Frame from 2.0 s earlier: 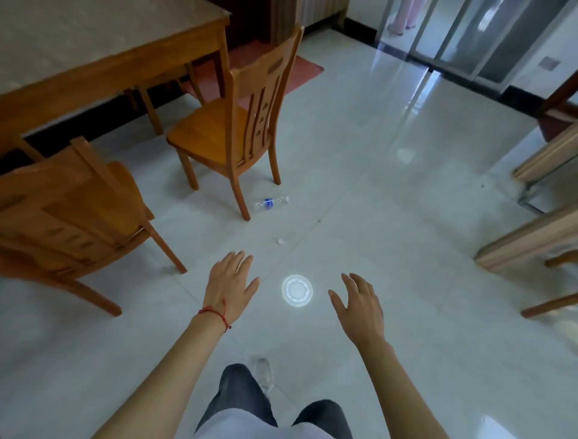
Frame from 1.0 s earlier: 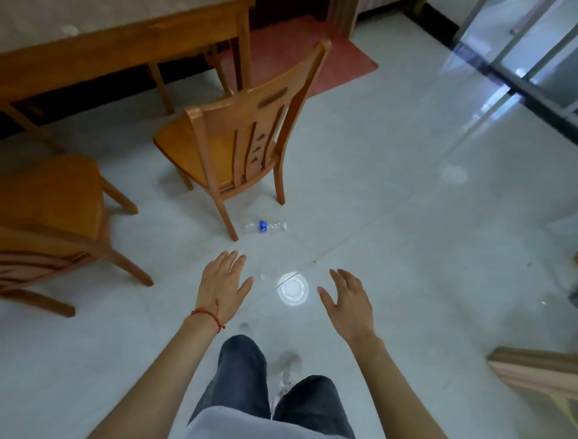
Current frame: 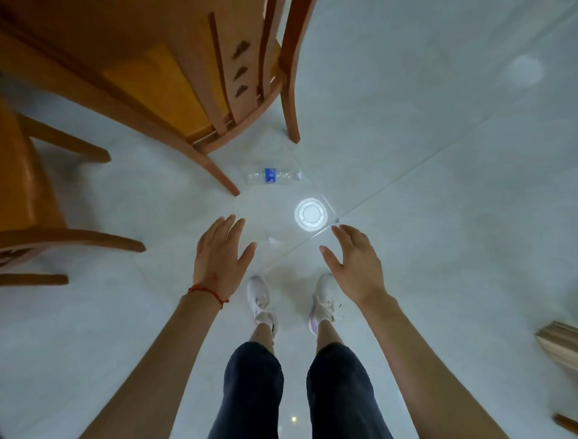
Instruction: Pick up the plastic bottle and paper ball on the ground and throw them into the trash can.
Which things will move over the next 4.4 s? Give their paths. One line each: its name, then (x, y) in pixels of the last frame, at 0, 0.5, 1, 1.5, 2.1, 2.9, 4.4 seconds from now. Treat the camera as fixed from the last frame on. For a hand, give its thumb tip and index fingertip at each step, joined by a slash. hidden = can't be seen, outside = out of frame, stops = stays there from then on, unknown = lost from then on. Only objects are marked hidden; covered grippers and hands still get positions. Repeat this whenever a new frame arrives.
clear plastic bottle with blue label: (273, 176) (273, 176) (273, 176) (273, 176) (273, 176) (273, 174) (299, 211)
small white paper ball: (274, 241) (274, 241) (274, 241) (274, 239) (267, 229) (261, 219) (242, 223)
left hand: (252, 240)/(241, 217) (282, 233)/(272, 221) (277, 231)/(272, 222) (277, 241)/(273, 234) (268, 227)/(269, 226) (262, 217)/(263, 217) (242, 216)/(241, 214)
right hand: (323, 246)/(334, 227) (322, 221)/(327, 212) (306, 223)/(310, 214) (292, 224)/(294, 214) (287, 210)/(288, 199) (277, 182)/(278, 167) (300, 229)/(303, 222)

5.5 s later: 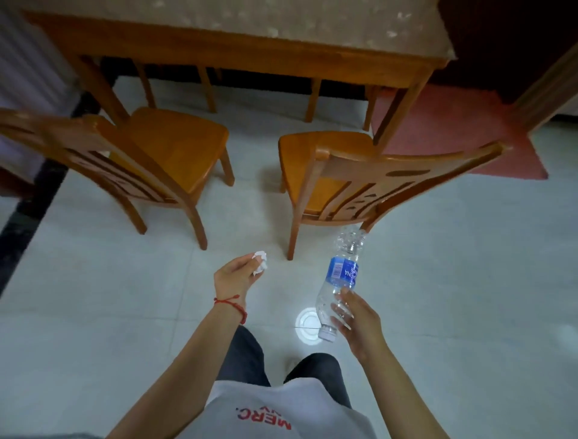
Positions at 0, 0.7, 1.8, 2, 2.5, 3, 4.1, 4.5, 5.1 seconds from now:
clear plastic bottle with blue label: (340, 279) (224, 313) outside outside outside outside outside outside outside
small white paper ball: (260, 262) (138, 385) outside outside outside outside outside hidden hidden
left hand: (259, 258)/(261, 255) (132, 384)/(132, 378) outside outside outside outside outside outside outside
right hand: (340, 289)/(337, 291) (228, 331)/(232, 321) outside outside outside outside outside outside outside

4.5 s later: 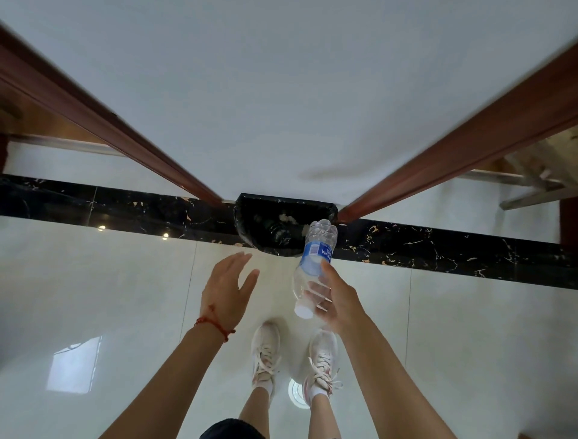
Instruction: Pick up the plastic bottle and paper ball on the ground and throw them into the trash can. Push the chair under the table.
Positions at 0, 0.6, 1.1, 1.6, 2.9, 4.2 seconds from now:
clear plastic bottle with blue label: (315, 262) (291, 234) (291, 234) (291, 234) hidden hidden
left hand: (255, 271)/(248, 255) (239, 272)/(233, 256) (249, 287)/(237, 261) (262, 381)/(243, 310) unknown
right hand: (318, 262)/(313, 276) (313, 246)/(310, 254) (323, 294)/(351, 265) (408, 426)/(431, 369) unknown

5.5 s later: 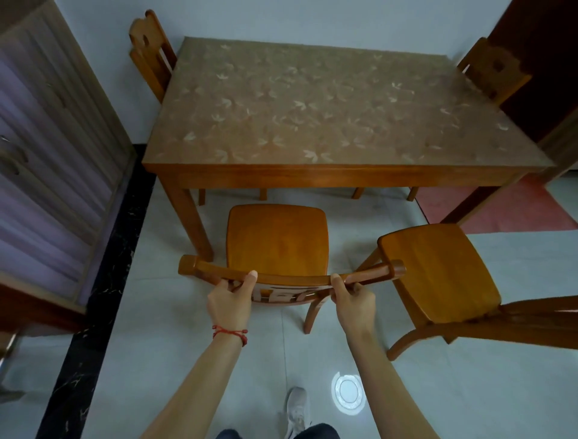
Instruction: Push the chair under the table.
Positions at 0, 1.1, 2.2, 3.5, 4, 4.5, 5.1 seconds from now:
wooden dining chair: (278, 270) (277, 211) (282, 200) (295, 206) stops
left hand: (252, 267)/(245, 281) (257, 168)/(255, 183) (259, 150)/(257, 165) (413, 264)/(414, 236) outside outside outside
right hand: (335, 273)/(330, 285) (320, 174)/(319, 188) (318, 153)/(316, 168) (457, 300)/(485, 299) outside outside outside

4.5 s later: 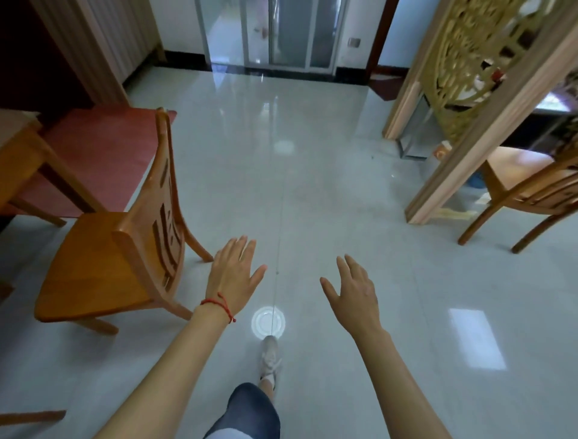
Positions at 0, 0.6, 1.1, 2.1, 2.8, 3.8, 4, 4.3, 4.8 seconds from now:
wooden dining chair: (131, 253) (131, 253) (131, 253) (144, 248) (142, 252) (73, 262) (64, 263) (48, 262) (36, 259)
left hand: (264, 269)/(250, 256) (271, 174)/(261, 161) (258, 139)/(240, 135) (164, 171)/(162, 191) (137, 171)/(143, 182) outside outside outside outside
right hand: (323, 278)/(339, 256) (319, 172)/(329, 162) (295, 122)/(295, 114) (176, 133)/(172, 137) (151, 132)/(155, 140) (34, 149)/(49, 159) (9, 150)/(29, 161) outside outside

